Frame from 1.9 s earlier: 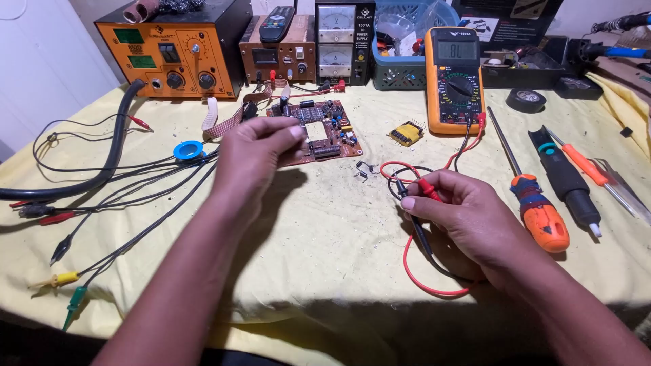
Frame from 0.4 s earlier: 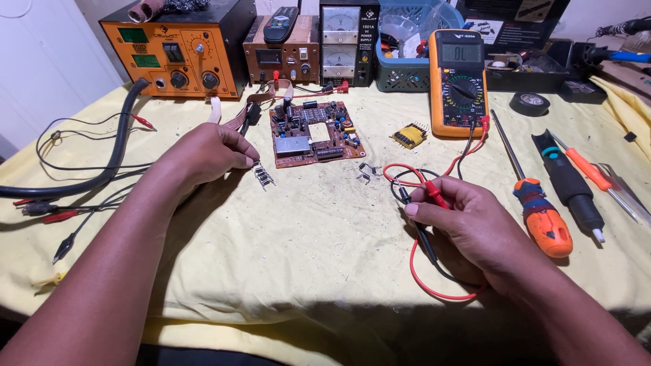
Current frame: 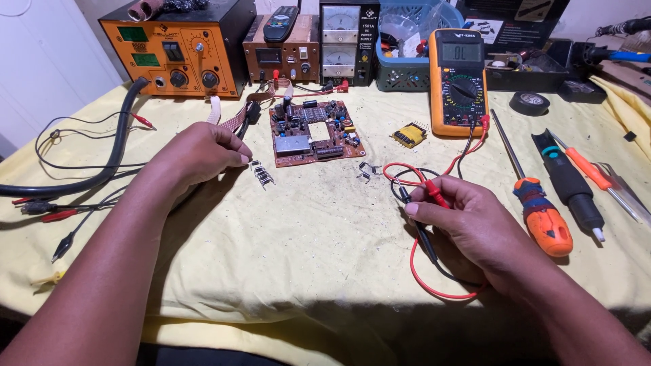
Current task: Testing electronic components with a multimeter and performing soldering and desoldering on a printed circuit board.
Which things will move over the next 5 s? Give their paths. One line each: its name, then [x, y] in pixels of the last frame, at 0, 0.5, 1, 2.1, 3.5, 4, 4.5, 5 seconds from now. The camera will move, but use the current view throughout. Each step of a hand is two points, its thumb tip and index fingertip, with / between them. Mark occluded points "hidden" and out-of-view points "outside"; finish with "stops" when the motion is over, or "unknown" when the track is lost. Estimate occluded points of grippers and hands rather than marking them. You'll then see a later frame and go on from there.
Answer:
black multimeter probe: [418, 225] [418, 224] [418, 225] [420, 224] [416, 220] [416, 217] [412, 220] [406, 216]
small black diode: [366, 176] [366, 176] [366, 176] hidden [395, 178] [392, 173] [387, 169] [382, 168]
left hand: [246, 161]/[251, 164] [249, 163]/[254, 167] [249, 161]/[256, 168] [368, 174]/[373, 172] [394, 175]/[387, 169] [391, 172]/[379, 160] [390, 171]/[374, 159] [389, 171]/[362, 166]
right hand: [406, 208]/[410, 203] [406, 208]/[411, 202] [406, 209]/[409, 200] [408, 206]/[410, 197] [404, 201]/[406, 192] [403, 195]/[407, 191] [398, 202]/[398, 193] [413, 181]/[394, 189]

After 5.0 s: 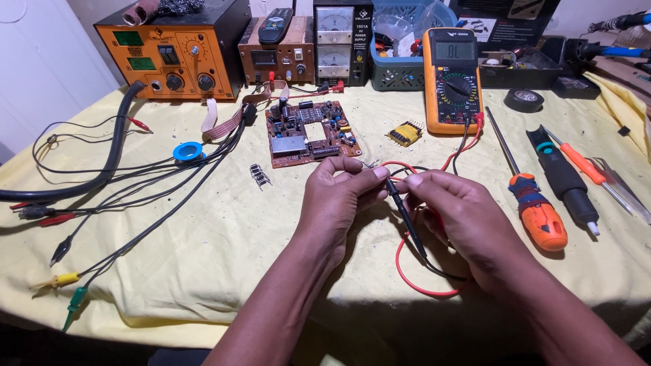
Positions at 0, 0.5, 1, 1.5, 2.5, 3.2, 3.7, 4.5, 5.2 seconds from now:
black multimeter probe: [404, 213] [404, 215] [407, 220] [409, 221] [409, 222] [409, 223] [409, 222] [417, 217] [408, 219]
red multimeter probe: [423, 197] [413, 187] [415, 189] [419, 194] [419, 195] [422, 197] [421, 198] [427, 178] [416, 182]
left hand: [386, 170]/[359, 165] [387, 172]/[370, 165] [390, 175]/[376, 166] [396, 178]/[382, 168] [394, 180]/[381, 171] [395, 181]/[381, 170] [395, 180]/[381, 170] [385, 172]/[377, 154] [384, 170]/[366, 158]
right hand: [410, 179]/[391, 187] [397, 174]/[384, 167] [395, 173]/[380, 166] [400, 173]/[384, 169] [401, 177]/[384, 168] [400, 177]/[384, 169] [400, 177]/[383, 168] [394, 193]/[401, 186] [385, 198]/[394, 190]

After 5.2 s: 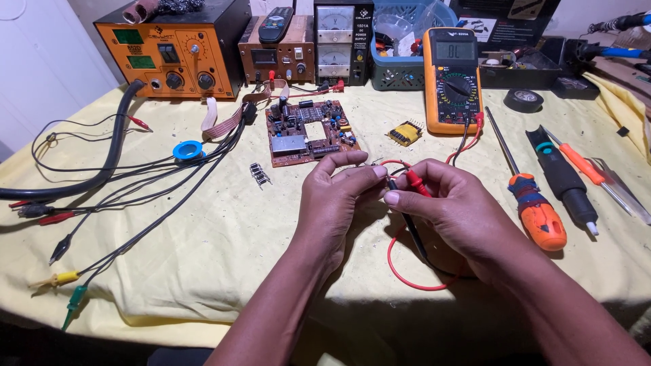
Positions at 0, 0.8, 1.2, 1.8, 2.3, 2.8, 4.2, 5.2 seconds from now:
black multimeter probe: [408, 219] [404, 217] [405, 218] [403, 218] [419, 218] [423, 224] stops
red multimeter probe: [416, 182] [411, 185] [408, 181] [407, 180] [433, 181] [437, 187] stops
small black diode: [376, 165] [381, 164] [381, 164] [380, 163] [343, 138] [247, 145] [254, 163] [255, 163]
left hand: [384, 170]/[366, 158] [385, 173]/[375, 159] [387, 174]/[377, 162] [386, 172]/[375, 162] [335, 145]/[332, 133] [246, 148]/[246, 145] [245, 160]/[258, 159] [247, 161]/[260, 160]
right hand: [385, 198]/[394, 190] [398, 170]/[383, 161] [401, 170]/[383, 161] [397, 163]/[381, 164] [404, 198]/[404, 182] [408, 205]/[407, 192] stops

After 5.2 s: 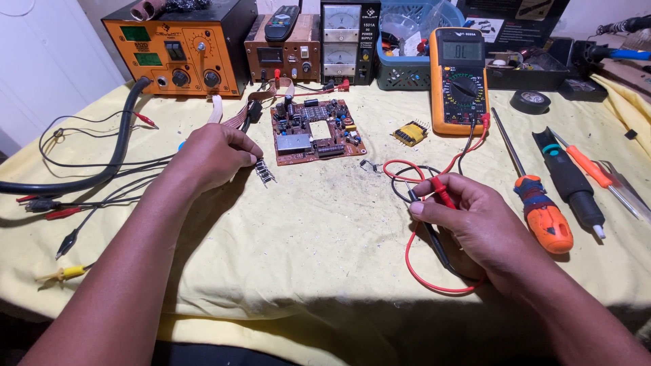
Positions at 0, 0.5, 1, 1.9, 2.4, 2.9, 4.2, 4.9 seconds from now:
black multimeter probe: [428, 228] [427, 227] [430, 227] [428, 222] [422, 215] [419, 214] [421, 222] [421, 224]
red multimeter probe: [440, 189] [439, 189] [442, 188] [440, 185] [433, 179] [434, 179] [427, 188] [427, 188]
small black diode: [363, 163] [363, 163] [370, 163] [382, 163] [398, 167] stops
left hand: [251, 159]/[263, 157] [266, 121]/[271, 120] [369, 162]/[368, 161] [384, 163]/[375, 153] [400, 167]/[389, 155] [402, 167]/[388, 158] [408, 176]/[401, 164] [410, 176]/[402, 165]
right hand: [411, 208]/[412, 192] [412, 209]/[409, 192] [414, 206]/[413, 190] [413, 201]/[410, 186] [403, 192]/[406, 179] [434, 159]/[405, 169] [413, 173]/[402, 161] [415, 175]/[403, 162]

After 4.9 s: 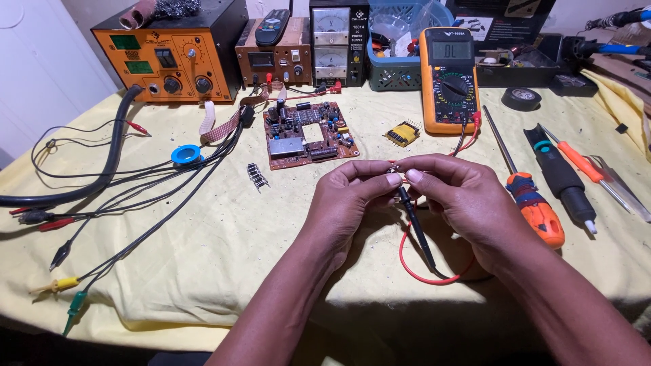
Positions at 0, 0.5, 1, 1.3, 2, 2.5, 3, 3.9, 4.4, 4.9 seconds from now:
black multimeter probe: [415, 225] [415, 224] [413, 221] [406, 214] [410, 206] [406, 210] [413, 216] [415, 220] [415, 220] [414, 215]
red multimeter probe: [420, 189] [420, 189] [419, 188] [415, 180] [420, 173] [416, 178] [417, 180] stops
small black diode: [394, 169] [394, 168] [394, 167] [377, 157] [367, 155] [374, 158] [388, 161] [390, 165] [390, 165] [342, 138]
left hand: [402, 178]/[395, 167] [402, 178]/[393, 167] [398, 176]/[391, 164] [385, 163]/[376, 151] [376, 158]/[362, 144] [386, 161]/[371, 144] [396, 167]/[377, 154] [400, 175]/[378, 160] [399, 173]/[379, 160] [339, 146]/[334, 132]
right hand: [407, 176]/[396, 164] [407, 175]/[398, 164] [407, 171]/[392, 165] [386, 199]/[384, 181] [389, 192]/[390, 174] [381, 196]/[382, 180] [404, 167]/[391, 158] [408, 169]/[396, 160] [407, 170]/[394, 161] [397, 196]/[395, 180]

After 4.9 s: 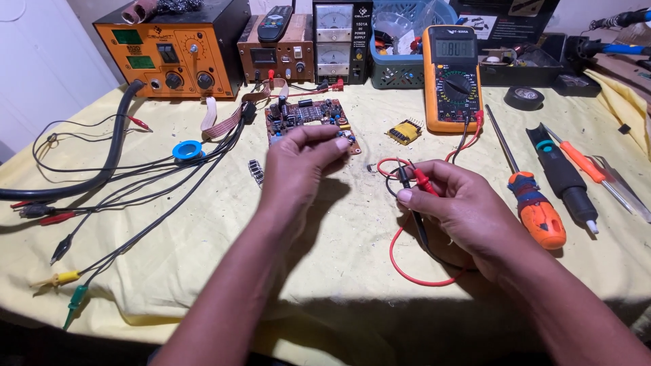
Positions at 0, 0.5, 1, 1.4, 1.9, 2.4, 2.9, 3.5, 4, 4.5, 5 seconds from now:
small black diode: [345, 136] [247, 144] [252, 160] stops
small black diode: [369, 168] [369, 168] [369, 168] [369, 168] [369, 168] [369, 168] [369, 168] [373, 169] [376, 166] [383, 163] [383, 162]
left hand: [341, 144]/[337, 129] [245, 145]/[245, 140] [254, 156]/[253, 154] [240, 152]/[255, 152] [244, 153]/[259, 155] [244, 157]/[258, 156] [272, 138]/[283, 130] [368, 166]/[371, 169] [370, 157]/[363, 151] [383, 160]/[381, 154] [390, 167]/[378, 154]
right hand: [399, 194]/[397, 179] [405, 201]/[404, 183] [405, 203]/[403, 184] [405, 203]/[402, 183] [404, 204]/[402, 185] [404, 204]/[403, 187] [404, 204]/[404, 186] [408, 200]/[405, 189] [402, 192]/[392, 183] [393, 189]/[387, 181] [398, 177]/[387, 181]

